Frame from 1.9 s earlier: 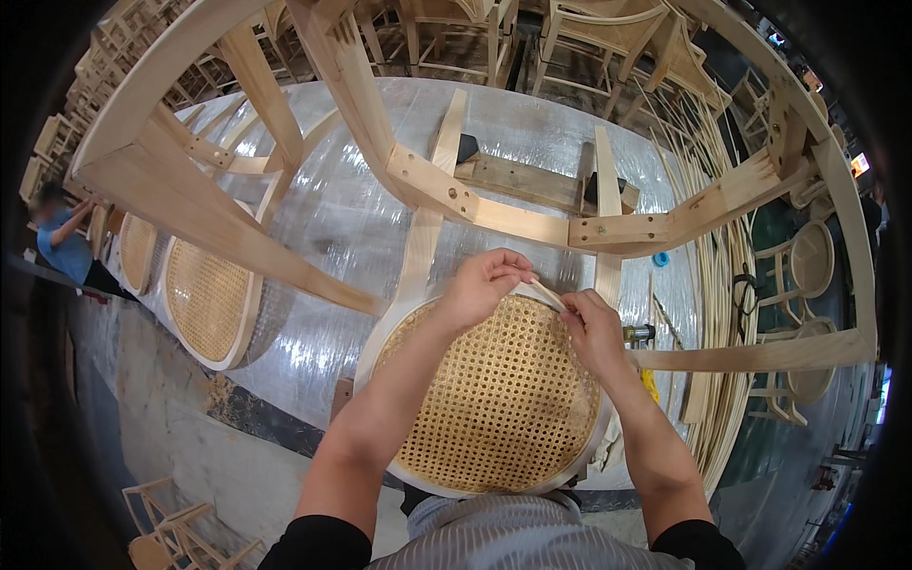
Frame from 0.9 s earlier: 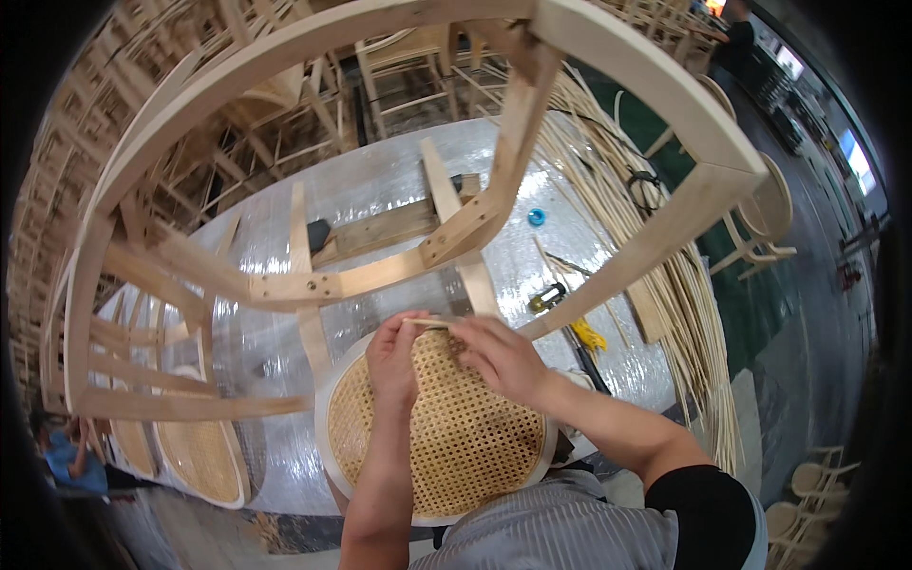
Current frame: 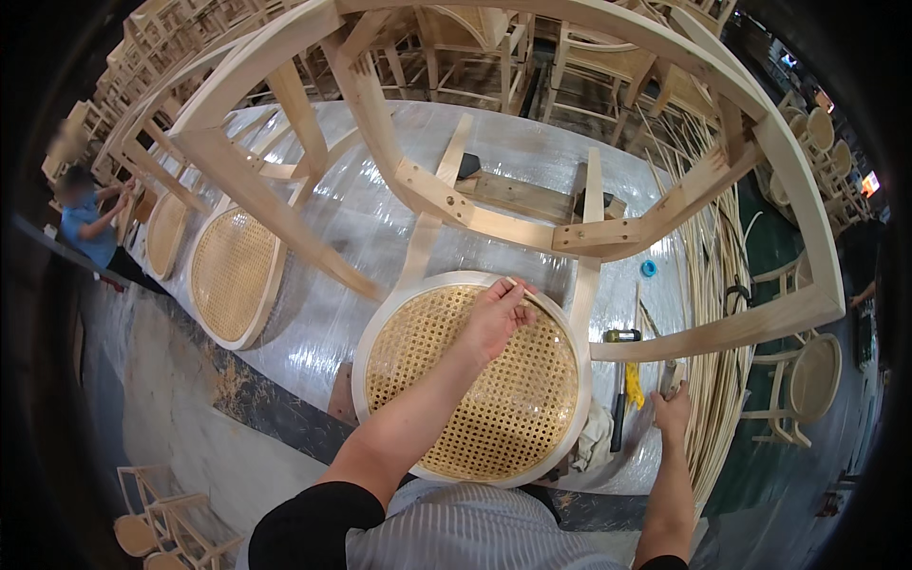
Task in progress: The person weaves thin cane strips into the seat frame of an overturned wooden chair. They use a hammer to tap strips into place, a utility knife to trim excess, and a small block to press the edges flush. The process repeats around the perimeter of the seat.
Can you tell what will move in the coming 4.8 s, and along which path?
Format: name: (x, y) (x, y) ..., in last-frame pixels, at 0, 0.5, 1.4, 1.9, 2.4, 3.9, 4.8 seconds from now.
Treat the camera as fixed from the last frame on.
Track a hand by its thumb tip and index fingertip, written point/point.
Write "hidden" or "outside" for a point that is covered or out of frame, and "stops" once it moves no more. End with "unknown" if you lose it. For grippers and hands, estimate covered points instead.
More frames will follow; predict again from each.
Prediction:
wooden block: (670, 382) (628, 391) (508, 259) (496, 259) (505, 256) (488, 280) (498, 286)
yellow utility knife: (634, 383) (634, 383) (634, 383) (634, 383) (634, 383) (634, 383) (650, 453)
left hand: (521, 285)/(525, 284) (524, 288)/(532, 289) (516, 288)/(520, 298) (489, 299)/(487, 295) (503, 307)/(502, 268) (498, 295)/(505, 286) (508, 302)/(513, 284)
right hand: (662, 396)/(681, 383) (615, 401)/(635, 361) (511, 255)/(527, 224) (532, 304)/(528, 295) (543, 310)/(536, 297) (610, 386)/(618, 378) (630, 456)/(649, 449)

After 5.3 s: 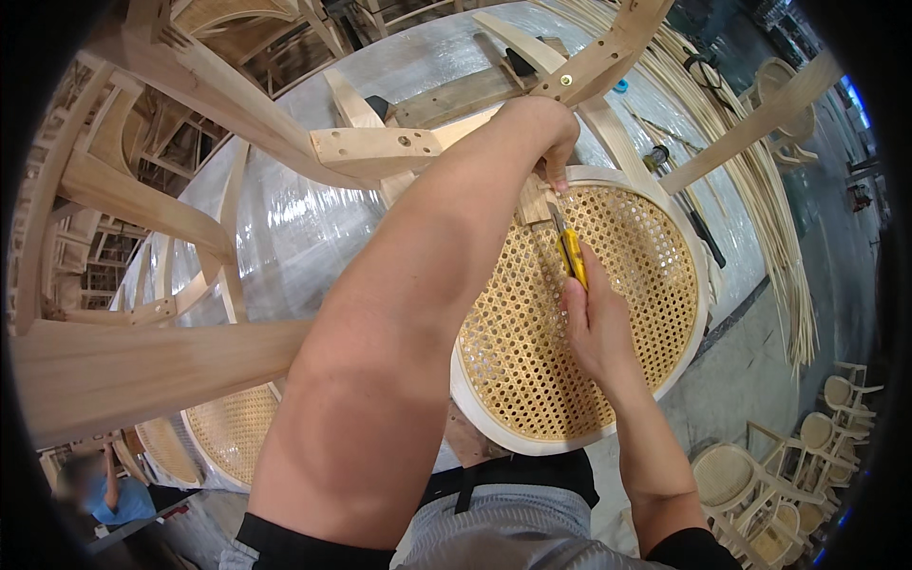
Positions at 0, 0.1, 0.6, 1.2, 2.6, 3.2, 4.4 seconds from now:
wooden block: (533, 201) (531, 203) (539, 209) hidden hidden hidden (515, 185)
yellow utility knife: (573, 254) (565, 246) (557, 230) (557, 231) (562, 230) (564, 231) (724, 196)
right hand: (572, 284)/(583, 246) (565, 276)/(577, 239) (558, 258)/(571, 222) (559, 259)/(572, 226) (567, 260)/(579, 230) (566, 262)/(580, 233) (721, 214)/(733, 192)

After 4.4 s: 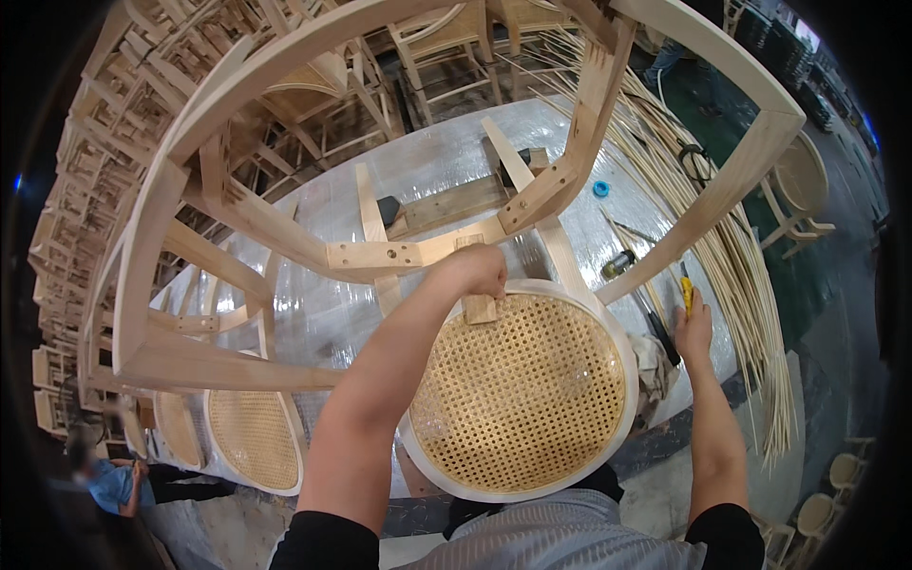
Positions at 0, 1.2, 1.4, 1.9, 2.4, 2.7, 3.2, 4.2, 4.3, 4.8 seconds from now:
wooden block: (477, 289) (632, 411) (699, 334) (681, 293) stops
yellow utility knife: (687, 292) (660, 294) stops
thin cane strip: (513, 294) (487, 296) (492, 295) (509, 276) (504, 291) (505, 292) (507, 295) (517, 297) stops
left hand: (497, 299)/(496, 289) (621, 432)/(619, 389) (688, 371)/(682, 330) (594, 399)/(597, 386) (536, 334)/(524, 318) (537, 333)/(522, 320) (537, 338)/(521, 325) (532, 340)/(514, 335) (531, 340)/(514, 335) (495, 298)/(481, 311)
right hand: (681, 311)/(697, 287) (497, 302)/(488, 294) (494, 296)/(488, 287) (525, 287)/(508, 272) (542, 294)/(506, 285) (543, 295)/(507, 287) (538, 297)/(506, 290) (544, 295)/(537, 291) stops

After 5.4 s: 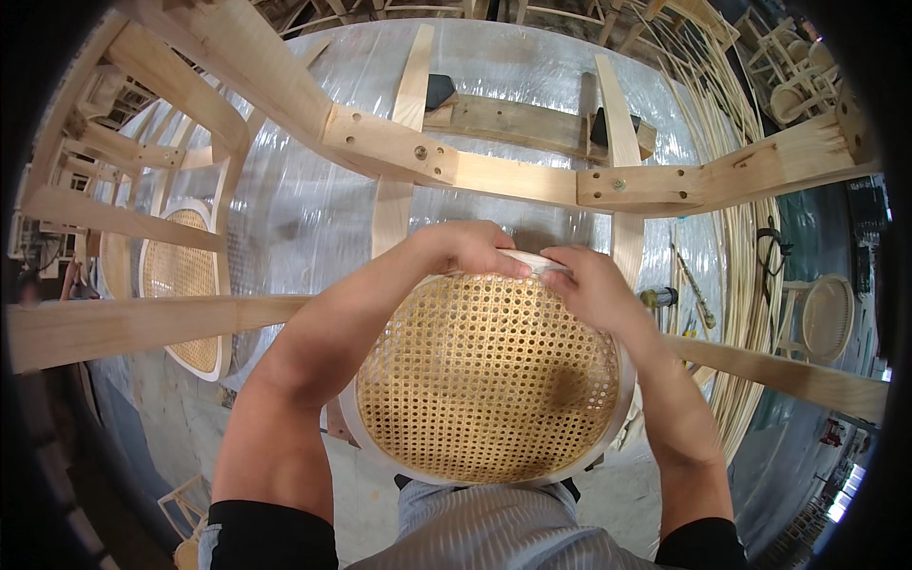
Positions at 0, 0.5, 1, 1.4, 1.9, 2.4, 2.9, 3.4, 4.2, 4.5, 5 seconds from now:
black-handled mallet hammer: (657, 311) (657, 311) (657, 311) (657, 311) (657, 311) (654, 336) (659, 409) (578, 303) (579, 307) (601, 312) (665, 410)
thin cane strip: (536, 276) (526, 274) (524, 267) (543, 267) (552, 282) (573, 284) (573, 285) (569, 286) (566, 286) (575, 284) (581, 296)
left hand: (529, 279)/(506, 273) (521, 272)/(506, 267) (493, 241)/(506, 228) (530, 357)/(542, 330) (545, 331)/(536, 276) (569, 335)/(559, 272) (575, 337)/(561, 276) (579, 340)/(562, 284) (578, 337)/(564, 277) (574, 340)/(563, 282) (567, 329)/(586, 288)
right hand: (547, 282)/(546, 259) (532, 281)/(532, 260) (528, 277)/(530, 253) (524, 274)/(530, 250) (570, 347)/(570, 333) (652, 375)/(663, 375) (636, 459)/(634, 446) (604, 365)/(608, 338) (609, 364)/(615, 335) (613, 373)/(621, 348) (637, 440)/(648, 435)

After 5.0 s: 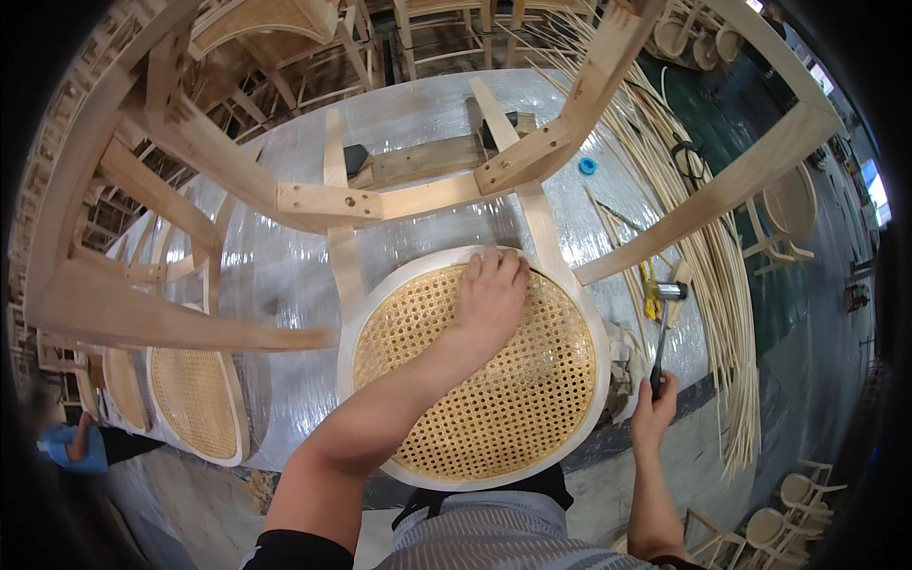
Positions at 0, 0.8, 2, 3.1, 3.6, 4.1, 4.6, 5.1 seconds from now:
black-handled mallet hammer: (661, 342) (635, 313) (635, 313) (635, 313) (635, 313) (635, 313) (618, 304) (631, 370)
thin cane strip: (524, 266) (550, 279) (541, 274) (524, 266) (519, 263) (524, 268) (512, 266) (545, 279)
left hand: (526, 299)/(526, 257) (531, 288)/(545, 267) (521, 274)/(535, 263) (500, 275)/(513, 261) (504, 277)/(513, 264) (499, 280)/(511, 264) (494, 280)/(503, 265) (514, 299)/(552, 273)
right hand: (646, 380)/(656, 372) (563, 304)/(563, 280) (550, 299)/(549, 275) (539, 298)/(541, 273) (521, 292)/(523, 262) (542, 294)/(532, 268) (627, 345)/(639, 339) (629, 417)/(625, 417)

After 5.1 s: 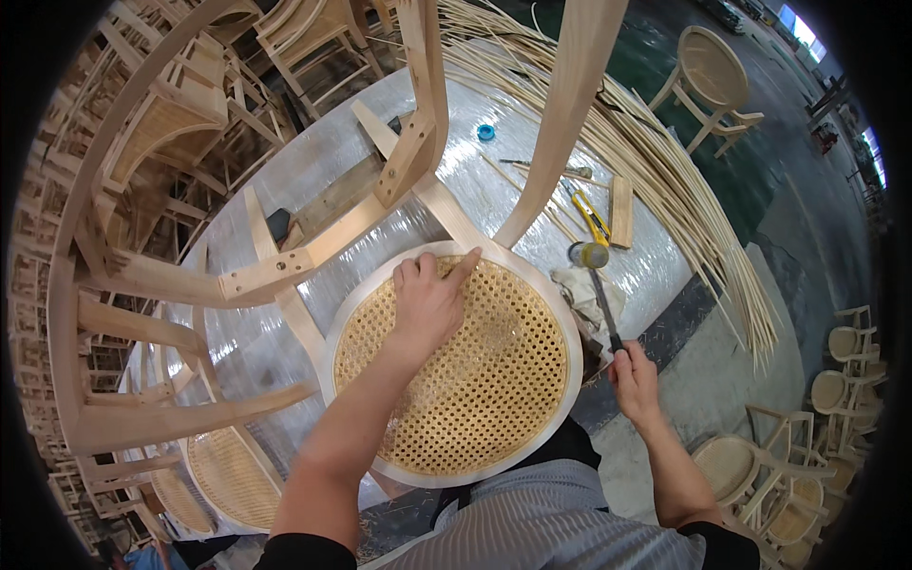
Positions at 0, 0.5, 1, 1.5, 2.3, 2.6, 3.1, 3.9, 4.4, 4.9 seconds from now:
black-handled mallet hammer: (603, 304) (555, 292) (581, 281) (569, 270) (525, 256) (526, 256) (512, 244) (473, 254) (467, 276) (460, 279)
thin cane strip: (470, 258) (479, 254) (478, 254) (474, 254) (458, 255) (455, 254) (440, 257) (424, 262) (409, 272) (413, 268)
left hand: (451, 289)/(474, 250) (458, 285)/(479, 248) (464, 284)/(481, 246) (460, 285)/(476, 249) (445, 284)/(442, 254) (441, 280)/(440, 254) (416, 293)/(410, 264) (404, 298)/(411, 270) (388, 290)/(393, 279) (376, 274)/(380, 281)
right hand: (617, 350)/(615, 351) (587, 339)/(590, 328) (590, 327)/(592, 318) (594, 320)/(597, 311) (565, 293)/(572, 286) (566, 286)/(576, 284) (536, 286)/(547, 282) (510, 303)/(518, 301) (497, 313)/(512, 309) (488, 318)/(504, 318)

